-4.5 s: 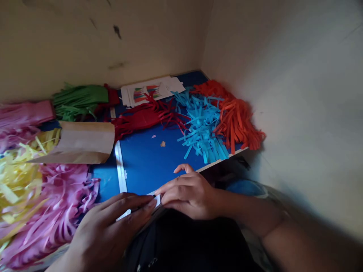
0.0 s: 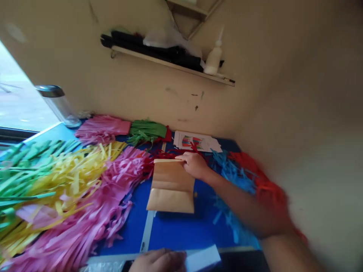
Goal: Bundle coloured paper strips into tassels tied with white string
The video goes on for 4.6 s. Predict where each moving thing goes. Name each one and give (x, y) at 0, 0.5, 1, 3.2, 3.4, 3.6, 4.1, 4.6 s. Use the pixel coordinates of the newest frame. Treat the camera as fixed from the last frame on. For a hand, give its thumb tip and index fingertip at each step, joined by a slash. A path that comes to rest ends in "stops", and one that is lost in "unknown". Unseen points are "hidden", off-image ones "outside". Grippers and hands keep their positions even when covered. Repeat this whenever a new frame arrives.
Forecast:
brown creased paper sheet: (172, 187) (183, 187) (187, 230) (184, 232) (183, 232) (183, 233) (182, 235) (176, 204)
folded white paper: hidden hidden outside (187, 264) stops
right hand: (181, 162)/(174, 159) (195, 208)/(189, 206) (200, 246)/(181, 233) (203, 212)/(199, 205) (204, 211)/(200, 209) (205, 214)/(205, 214) (204, 216)/(202, 216) (228, 268)/(218, 204)

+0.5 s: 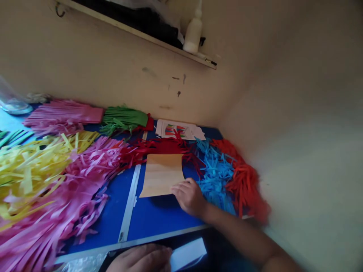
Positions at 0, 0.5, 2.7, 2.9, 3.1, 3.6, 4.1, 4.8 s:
brown creased paper sheet: (163, 175) (163, 216) (162, 218) (162, 218) (161, 218) (161, 221) (155, 193) (163, 182)
folded white paper: hidden (182, 252) (162, 246) (162, 246) (162, 246) (162, 246) (162, 246) (176, 244)
right hand: (175, 194)/(169, 193) (173, 229)/(154, 220) (181, 197)/(177, 191) (181, 196)/(178, 194) (182, 199)/(182, 199) (181, 200)/(180, 201) (199, 244)/(194, 188) (192, 261)/(205, 209)

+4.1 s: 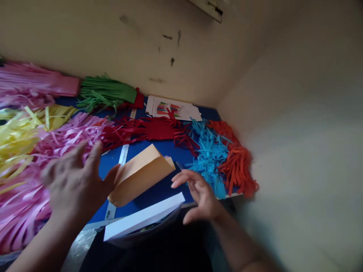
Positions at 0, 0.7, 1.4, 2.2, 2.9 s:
brown creased paper sheet: (141, 175) (150, 164) stops
folded white paper: (145, 217) (167, 233) (213, 234) (214, 230) (211, 232)
left hand: (119, 167)/(101, 150) (151, 256)/(161, 240) (185, 245)/(219, 253) (190, 246)/(224, 253) (183, 251)/(221, 253)
right hand: (183, 227)/(182, 171) (174, 243)/(191, 194) outside/(219, 261) (217, 245)/(213, 243) (220, 253)/(212, 241)

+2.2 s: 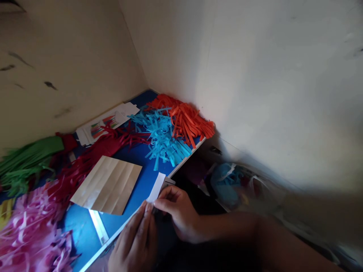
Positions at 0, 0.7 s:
left hand: (150, 216)/(153, 206) (143, 225)/(158, 206)

